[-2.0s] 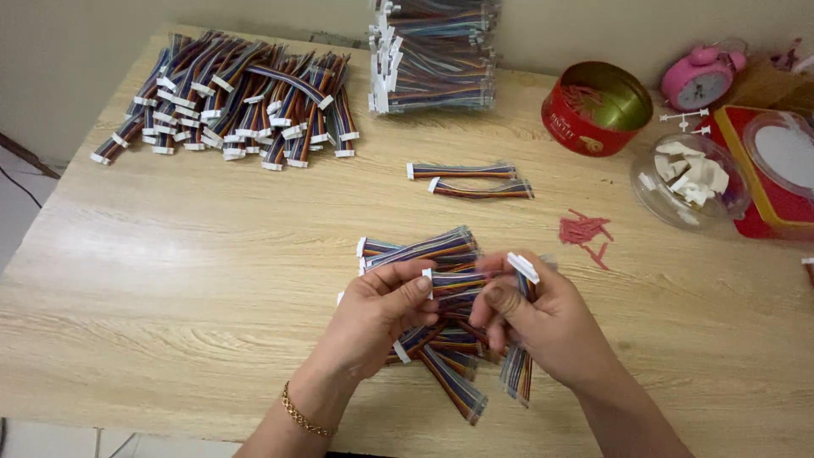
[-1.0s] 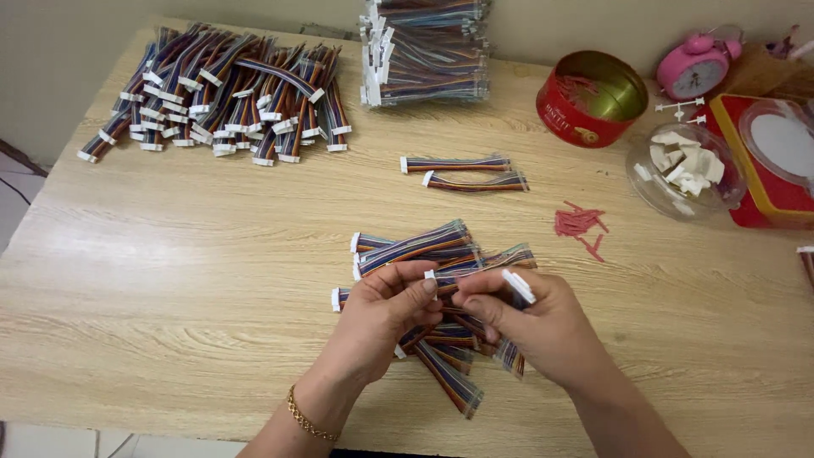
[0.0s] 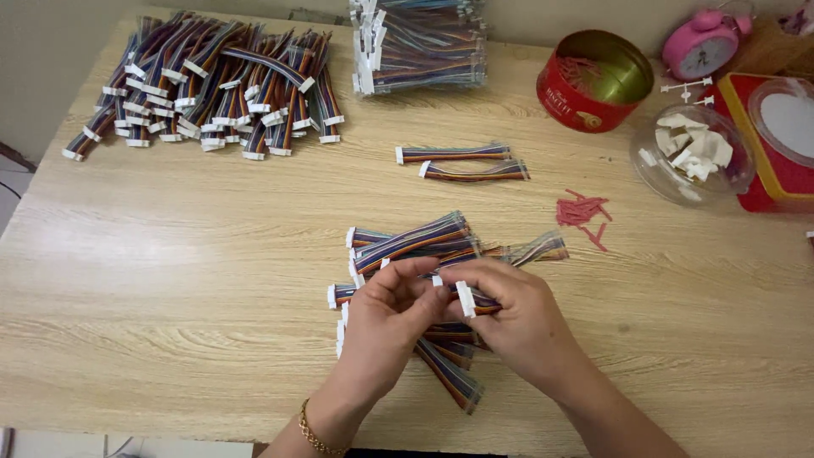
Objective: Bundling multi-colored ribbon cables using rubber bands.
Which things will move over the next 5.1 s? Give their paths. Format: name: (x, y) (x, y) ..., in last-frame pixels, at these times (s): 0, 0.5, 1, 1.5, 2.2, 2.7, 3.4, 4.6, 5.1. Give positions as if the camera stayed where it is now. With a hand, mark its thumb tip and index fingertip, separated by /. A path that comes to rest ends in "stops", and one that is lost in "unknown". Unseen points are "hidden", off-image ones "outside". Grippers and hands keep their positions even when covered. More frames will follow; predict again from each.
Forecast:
multi-colored ribbon cable with white connector: (499, 265) (501, 270) (508, 274) (507, 275) (518, 277) (524, 285) (507, 280) (498, 269) (489, 267)
multi-colored ribbon cable with white connector: (496, 305) (490, 307) (495, 311) (499, 314) (495, 321) (482, 331) (491, 314) (496, 298) (525, 296)
left hand: (439, 290)/(435, 266) (431, 290)/(431, 264) (426, 291)/(433, 278) (433, 294)/(438, 280) (439, 288)/(451, 280) (450, 291)/(449, 289) (445, 290)/(449, 274) (429, 277)/(442, 274) (426, 280)/(435, 273)
right hand: (454, 311)/(446, 276) (453, 319)/(444, 280) (443, 322)/(447, 282) (459, 324)/(441, 278) (469, 325)/(452, 281) (470, 325)/(452, 290) (460, 324)/(450, 277) (457, 313)/(444, 264) (467, 294)/(478, 291)

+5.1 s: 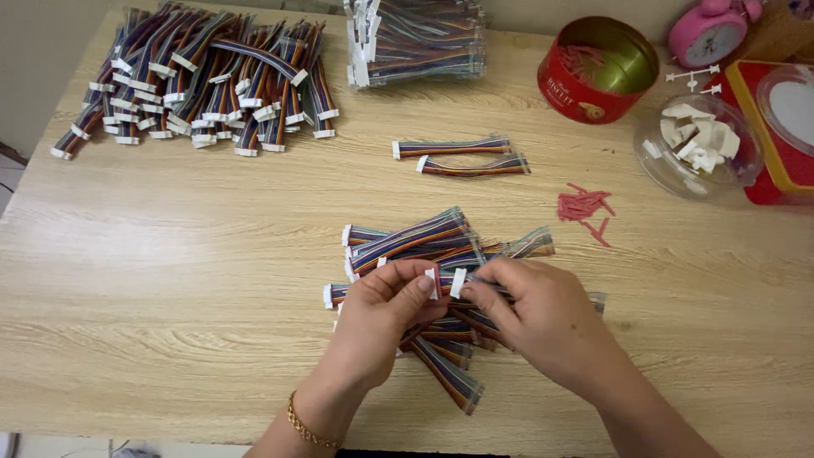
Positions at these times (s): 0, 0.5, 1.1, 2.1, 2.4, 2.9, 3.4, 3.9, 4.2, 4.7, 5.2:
multi-colored ribbon cable with white connector: (491, 263) (489, 273) (497, 277) (478, 278) (480, 277) (478, 277) (481, 281) (467, 279) (468, 277) (446, 263) (460, 269)
multi-colored ribbon cable with white connector: (528, 294) (528, 302) (535, 302) (524, 300) (524, 303) (525, 297) (522, 301) (521, 297) (514, 301) (503, 294) (457, 280)
small red band strip: (438, 282) (445, 295) (450, 296) (448, 305) (450, 304) (445, 297) hidden hidden hidden hidden hidden
left hand: (426, 277)/(435, 271) (440, 299)/(448, 294) (442, 291)/(452, 288) (440, 299)/(449, 296) (444, 299)/(453, 298) (433, 289)/(444, 286) (438, 307)/(449, 304) (422, 279)/(433, 274) (429, 297)/(438, 291) (405, 281)/(396, 247) (398, 261)/(396, 252)
right hand: (468, 292)/(479, 289) (459, 309)/(480, 307) (468, 305)/(482, 301) (458, 310)/(482, 309) (459, 307)/(478, 308) (460, 302)/(477, 305) (457, 315)/(477, 313) (453, 304)/(475, 308) (448, 315)/(470, 311) (457, 294)/(459, 289) (486, 296)/(486, 295)

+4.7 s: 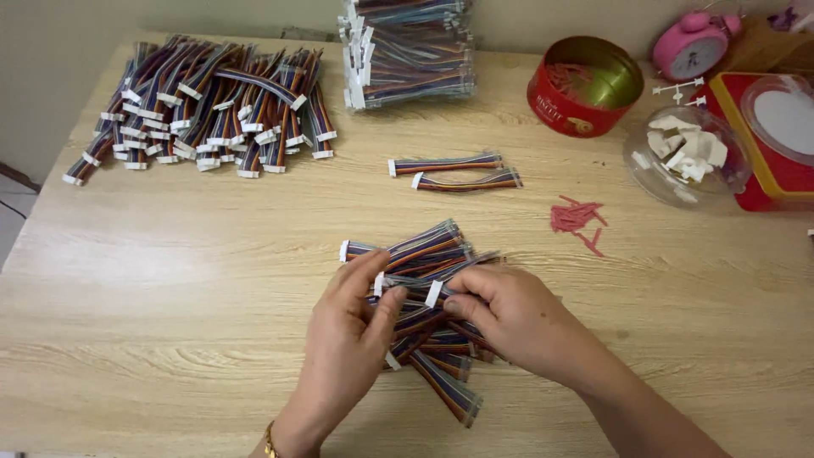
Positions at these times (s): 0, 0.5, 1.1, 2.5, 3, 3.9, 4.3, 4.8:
multi-colored ribbon cable with white connector: (493, 303) (448, 290) (421, 308) (445, 315) stops
multi-colored ribbon cable with white connector: (468, 183) (468, 183) (468, 183) (449, 215) (454, 249) (467, 229) (451, 229) (467, 252)
small red band strip: hidden hidden hidden hidden hidden hidden (555, 217) (449, 254)
left hand: (398, 292)/(390, 260) (390, 272)/(388, 264) (371, 296)/(361, 278) (395, 222)/(403, 209) (385, 243)/(398, 234) (388, 226)/(395, 226) (400, 247)/(406, 237) (402, 264)/(411, 250)
right hand: (447, 304)/(450, 299) (476, 305)/(477, 305) (484, 295)/(479, 289) (531, 244)/(522, 245) (517, 194)/(509, 191) (552, 176)/(561, 175) (571, 199)/(568, 198) (451, 273)/(449, 237)

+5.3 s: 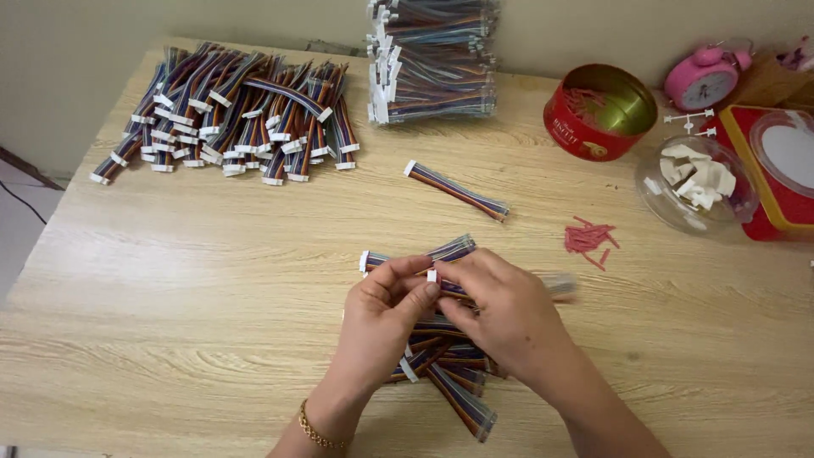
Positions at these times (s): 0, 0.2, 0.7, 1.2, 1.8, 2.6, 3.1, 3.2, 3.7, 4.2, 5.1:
multi-colored ribbon cable with white connector: (501, 285) (505, 294) (508, 297) (493, 297) (493, 301) (491, 302) (496, 300) (497, 300) (500, 304) stops
left hand: (430, 286)/(432, 264) (431, 289)/(437, 271) (433, 290)/(423, 256) (429, 285)/(415, 259) (427, 287)/(413, 265) (428, 290)/(437, 275) stops
right hand: (443, 304)/(440, 267) (443, 309)/(435, 273) (449, 323)/(431, 280) (440, 315)/(435, 281) (437, 318)/(431, 281) (441, 310)/(441, 276) (445, 308)/(445, 275) (446, 309)/(442, 275) (445, 305)/(449, 273) (445, 308)/(448, 280) (455, 305)/(448, 279)

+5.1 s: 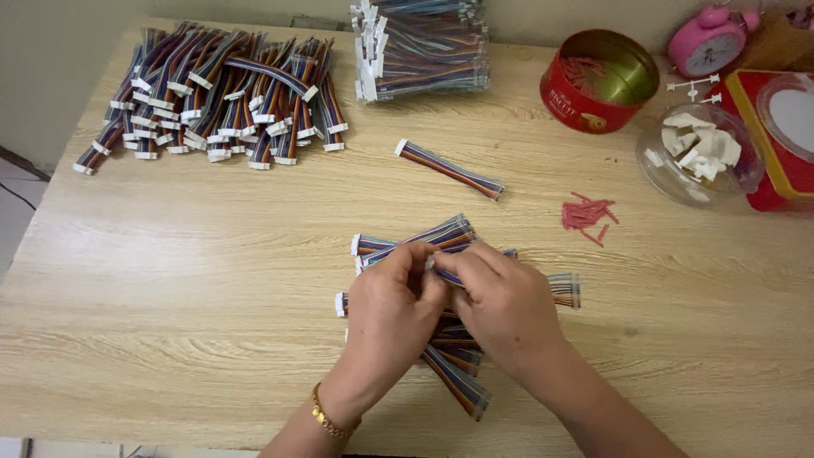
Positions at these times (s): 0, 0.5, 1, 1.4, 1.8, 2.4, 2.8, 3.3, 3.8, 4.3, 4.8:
multi-colored ribbon cable with white connector: (502, 282) (504, 281) (477, 266) (477, 254) (470, 249) (446, 313) (446, 313) (446, 313) (446, 313) hidden hidden
multi-colored ribbon cable with white connector: (450, 169) (450, 169) (450, 169) (450, 169) (450, 169) (450, 169) (456, 170) (472, 180) (492, 243) (504, 269) (515, 290)
small red band strip: hidden hidden hidden hidden hidden hidden (594, 233) (608, 231) (472, 291) (443, 281) hidden
left hand: (436, 268)/(434, 254) (437, 268)/(435, 252) (410, 261)/(422, 248) (385, 256)/(403, 246) (378, 249)/(395, 241) (391, 164)/(380, 143) (412, 145)/(404, 145) (412, 165)/(408, 164) (398, 254)/(402, 245) (411, 274)/(414, 263) (429, 291)/(428, 266)
right hand: (450, 286)/(442, 260) (451, 286)/(444, 259) (459, 273)/(460, 227) (517, 169)/(520, 149) (502, 179)/(505, 165) (599, 208)/(603, 201) (602, 240)/(607, 235) (611, 237)/(612, 234) (488, 294)/(474, 277) (442, 302)/(446, 259) (441, 308)/(433, 278)

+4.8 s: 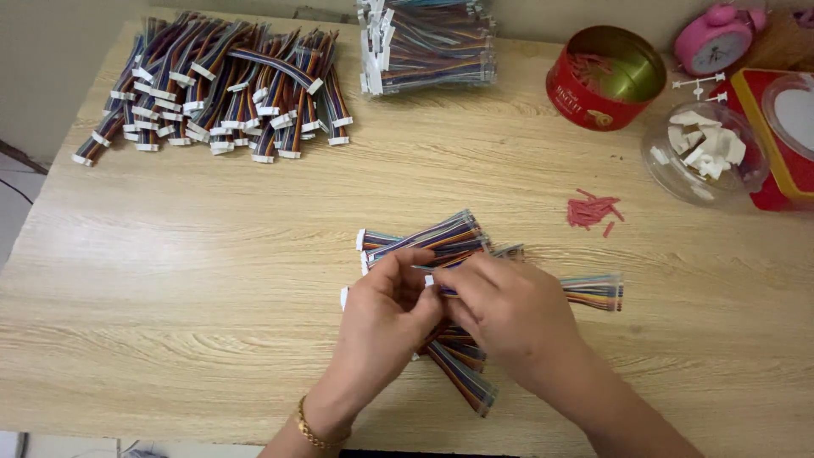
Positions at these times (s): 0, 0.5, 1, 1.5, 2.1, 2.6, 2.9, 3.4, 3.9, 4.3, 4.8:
multi-colored ribbon cable with white connector: (524, 289) (514, 292) (509, 293) (505, 288) (516, 292) (507, 288) (505, 289) (508, 292) (509, 289) (513, 285) (519, 289)
left hand: (436, 288)/(435, 263) (435, 289)/(415, 257) (435, 290)/(420, 261) (429, 282)/(411, 254) (436, 281)/(420, 253) (429, 281)/(411, 250) (433, 286)/(415, 253) (431, 276)/(414, 251) (427, 270)/(424, 251) (434, 273)/(426, 249) (435, 279)/(431, 248)
right hand: (448, 306)/(441, 275) (450, 314)/(436, 279) (446, 313)/(436, 273) (445, 310)/(437, 272) (449, 310)/(437, 278) (445, 303)/(436, 273) (444, 306)/(436, 271) (445, 304)/(443, 266) stops

